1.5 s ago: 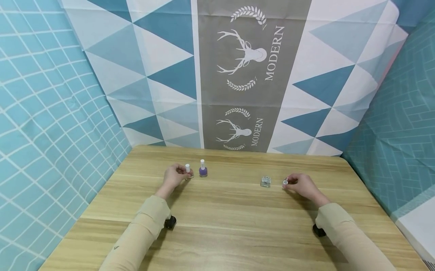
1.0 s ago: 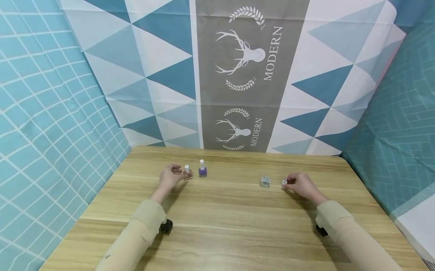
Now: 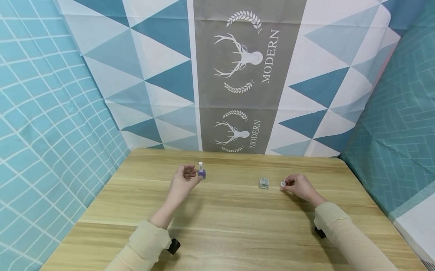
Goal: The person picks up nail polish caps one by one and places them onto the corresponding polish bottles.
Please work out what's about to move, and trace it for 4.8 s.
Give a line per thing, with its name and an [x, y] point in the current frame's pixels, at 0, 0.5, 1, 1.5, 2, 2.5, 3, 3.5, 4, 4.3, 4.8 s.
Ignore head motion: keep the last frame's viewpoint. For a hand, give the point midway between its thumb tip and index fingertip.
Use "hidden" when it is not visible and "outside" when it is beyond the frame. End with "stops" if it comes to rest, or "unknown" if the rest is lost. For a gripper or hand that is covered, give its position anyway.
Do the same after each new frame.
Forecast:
clear glass nail polish bottle: [264, 184] [264, 184] [264, 184] [264, 184] [264, 184] [264, 184] [264, 184] [264, 183] [262, 180] [260, 177] [256, 170]
white nail polish cap with brush: [283, 184] [283, 184] [284, 184] [283, 184] [283, 184] [283, 184] [283, 184] [283, 182] [286, 173] [289, 169] [287, 157]
left hand: [194, 173] [223, 172] [241, 175] [251, 177] [255, 180] [259, 186] [259, 186] [259, 185] [258, 181] [255, 178] [251, 171]
right hand: [280, 188] [279, 188] [280, 188] [279, 188] [279, 188] [279, 188] [279, 188] [280, 188] [282, 180] [285, 175] [284, 164]

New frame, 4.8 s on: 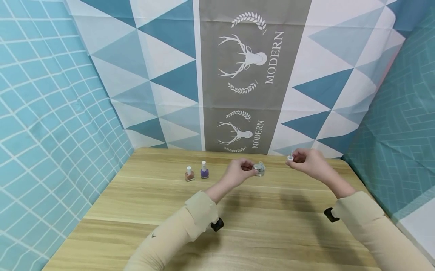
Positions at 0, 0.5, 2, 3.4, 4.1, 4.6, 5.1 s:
clear glass nail polish bottle: [259, 169] [253, 168] [245, 193] [248, 194] [252, 195] stops
white nail polish cap with brush: [290, 157] [290, 152] [268, 181] [260, 183] [256, 184] stops
left hand: [254, 171] [247, 169] [239, 195] [242, 194] [246, 194] stops
right hand: [287, 164] [285, 159] [265, 184] [255, 186] [251, 186] stops

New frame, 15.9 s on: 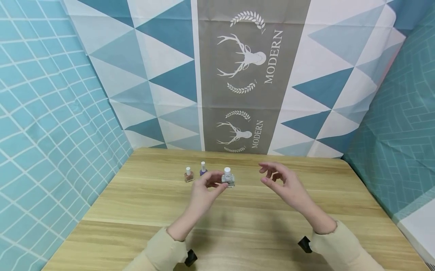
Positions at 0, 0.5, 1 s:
clear glass nail polish bottle: [228, 181] [213, 178] [204, 177]
white nail polish cap with brush: [228, 172] [212, 171] [201, 172]
left hand: [223, 181] [207, 178] [198, 179]
right hand: [257, 173] [266, 177] [274, 182]

